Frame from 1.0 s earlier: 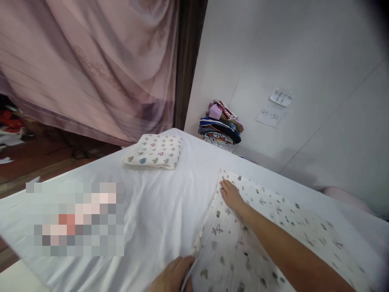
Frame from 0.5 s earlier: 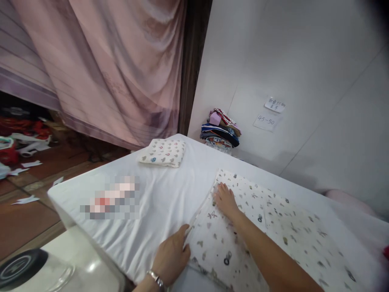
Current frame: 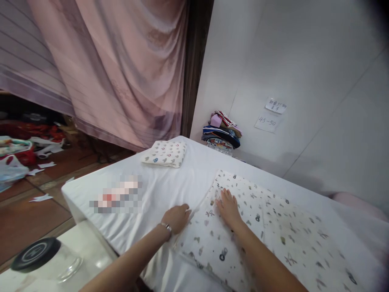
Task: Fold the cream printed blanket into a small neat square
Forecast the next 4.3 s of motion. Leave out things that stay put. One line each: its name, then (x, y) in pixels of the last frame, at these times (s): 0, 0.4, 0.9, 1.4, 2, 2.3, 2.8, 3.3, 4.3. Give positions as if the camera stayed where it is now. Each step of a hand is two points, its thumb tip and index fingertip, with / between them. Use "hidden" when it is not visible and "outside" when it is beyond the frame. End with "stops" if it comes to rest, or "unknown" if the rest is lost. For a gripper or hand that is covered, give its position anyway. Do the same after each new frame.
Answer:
left hand: (190, 210)/(189, 211) (210, 195)/(210, 195) unknown
right hand: (218, 200)/(221, 191) (239, 205)/(243, 199) (239, 205)/(243, 199) (239, 205)/(243, 199) (238, 205)/(242, 198) (239, 206)/(242, 199) (254, 207)/(256, 199) (290, 220)/(294, 215) (269, 195)/(272, 192)

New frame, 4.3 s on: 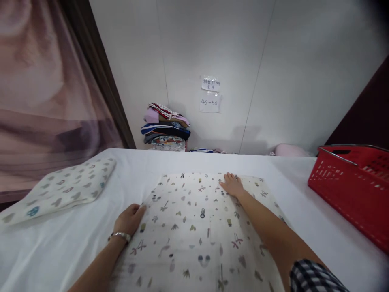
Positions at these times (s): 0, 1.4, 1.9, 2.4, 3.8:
cream printed blanket: (210, 227) (211, 246) (216, 256) (213, 252) (214, 251)
right hand: (221, 182)/(225, 176) outside/(200, 255) outside/(202, 255) stops

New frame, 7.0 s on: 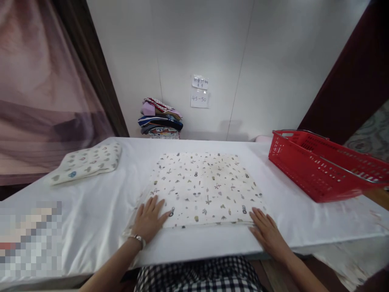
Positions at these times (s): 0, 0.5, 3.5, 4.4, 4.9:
cream printed blanket: (199, 187) (199, 188) (184, 189) (167, 196) (167, 193)
left hand: (167, 213)/(163, 200) (157, 213)/(155, 203) (173, 206)/(174, 210) (126, 226)/(132, 227) (125, 218)/(130, 227)
right hand: (250, 229)/(247, 214) (271, 212)/(269, 206) (191, 139)/(191, 141) (161, 151)/(162, 151) (163, 165)/(161, 160)

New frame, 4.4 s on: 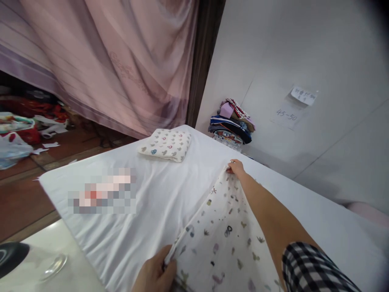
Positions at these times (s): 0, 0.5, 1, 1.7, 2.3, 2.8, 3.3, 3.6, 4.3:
cream printed blanket: (225, 235) (228, 233) (239, 239) (247, 248) (253, 255) (249, 250) (247, 252) (248, 248) outside
left hand: (178, 259)/(181, 262) (180, 244)/(180, 259) (182, 246)/(179, 254) (186, 248)/(178, 245) (191, 255)/(181, 266) (191, 254)/(182, 263) (191, 258)/(182, 250) (189, 256)/(181, 260) outside
right hand: (228, 161)/(228, 161) (227, 181)/(226, 174) (293, 287)/(289, 263) outside outside outside outside outside outside

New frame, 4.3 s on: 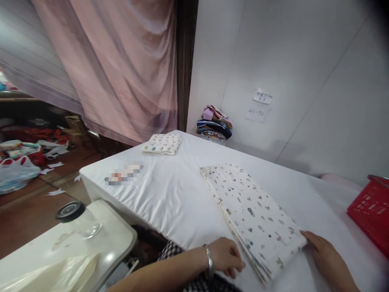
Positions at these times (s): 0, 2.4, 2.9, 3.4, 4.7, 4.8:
cream printed blanket: (250, 213) (243, 187) (240, 200) stops
left hand: (248, 272)/(241, 266) (207, 178)/(204, 178) (196, 193)/(190, 196) (195, 191)/(191, 193) (194, 188)/(193, 183) (195, 187)/(194, 182)
right hand: (310, 244)/(301, 232) (290, 220)/(295, 217) (293, 251)/(295, 236) (275, 249)/(270, 236) (302, 256)/(295, 247) (303, 254)/(296, 245)

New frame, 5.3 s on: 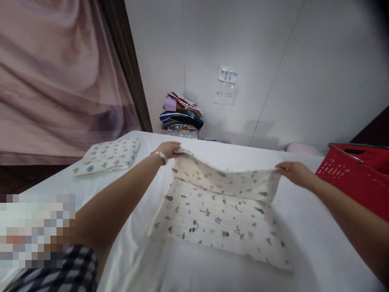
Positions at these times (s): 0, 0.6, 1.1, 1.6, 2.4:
cream printed blanket: (222, 207) (219, 194) (220, 208) (219, 211) (216, 206)
left hand: (183, 145)/(181, 143) (182, 140)/(182, 138) (166, 205)/(163, 199) (156, 225)/(157, 213) (207, 240)/(210, 236)
right hand: (277, 170)/(275, 171) (275, 155)/(272, 155) (281, 228)/(276, 224) (287, 252)/(280, 245) (264, 248)/(252, 240)

